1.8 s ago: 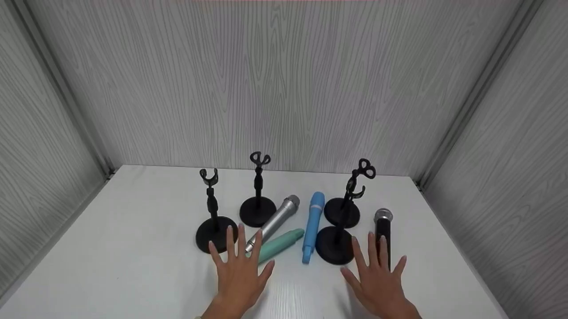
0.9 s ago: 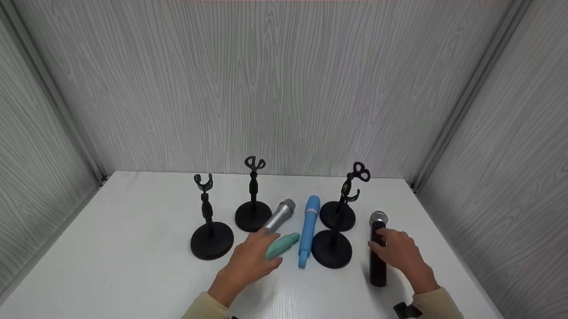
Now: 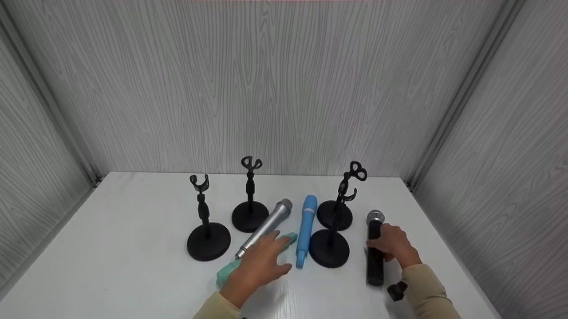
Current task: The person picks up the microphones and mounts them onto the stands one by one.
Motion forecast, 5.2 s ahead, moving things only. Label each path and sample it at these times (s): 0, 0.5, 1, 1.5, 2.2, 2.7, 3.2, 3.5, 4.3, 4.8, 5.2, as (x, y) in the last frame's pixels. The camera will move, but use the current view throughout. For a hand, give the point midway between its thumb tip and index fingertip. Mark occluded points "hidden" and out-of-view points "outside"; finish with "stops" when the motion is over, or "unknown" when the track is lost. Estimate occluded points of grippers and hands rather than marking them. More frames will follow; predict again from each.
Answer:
black microphone with silver mesh head: (375, 247) (378, 250) (380, 247) (379, 245) (382, 243) (381, 242) (383, 242) stops
black microphone stand with round base: (333, 232) (333, 232) (333, 232) (333, 232) (333, 232) (333, 232) (334, 231) (334, 236) (332, 246) stops
left hand: (288, 247) (290, 247) (304, 245) (319, 240) (326, 235) (327, 235) (327, 235) (326, 237) (324, 248) stops

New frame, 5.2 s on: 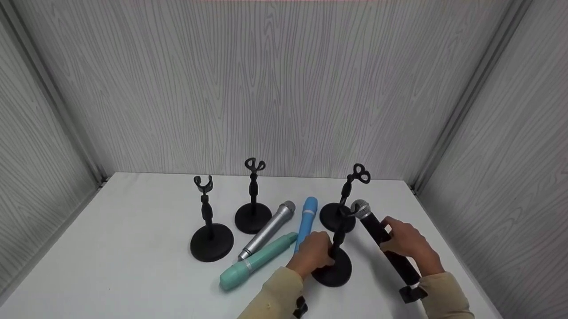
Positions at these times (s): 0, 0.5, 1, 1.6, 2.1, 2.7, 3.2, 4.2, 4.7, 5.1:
black microphone with silver mesh head: (385, 241) (384, 236) (378, 228) (372, 217) (367, 205) (365, 194) (360, 191) (355, 203) stops
right hand: (377, 233) (376, 228) (371, 222) (364, 209) (359, 198) (356, 189) (350, 186) (341, 199) (336, 207) (337, 207)

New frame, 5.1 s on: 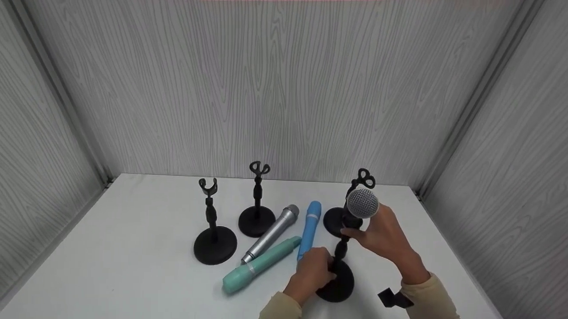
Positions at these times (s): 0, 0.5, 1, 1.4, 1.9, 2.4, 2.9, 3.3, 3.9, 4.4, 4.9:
right hand: (341, 212) (341, 213) (339, 214) (341, 212) (342, 214) (339, 213) (339, 213) (340, 213) (354, 233) (341, 241) (335, 245)

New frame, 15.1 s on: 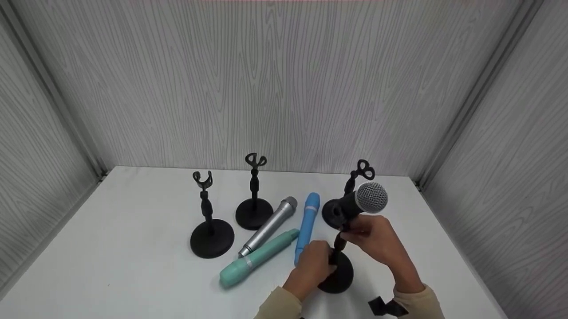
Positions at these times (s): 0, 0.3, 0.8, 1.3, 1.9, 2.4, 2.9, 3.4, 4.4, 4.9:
black microphone with silver mesh head: (357, 203) (357, 203) (356, 202) (356, 198) (358, 190) (359, 183) (361, 180) (362, 178) (363, 170) (361, 171)
right hand: (338, 228) (339, 227) (339, 227) (339, 223) (341, 216) (342, 210) (344, 206) (345, 204) stops

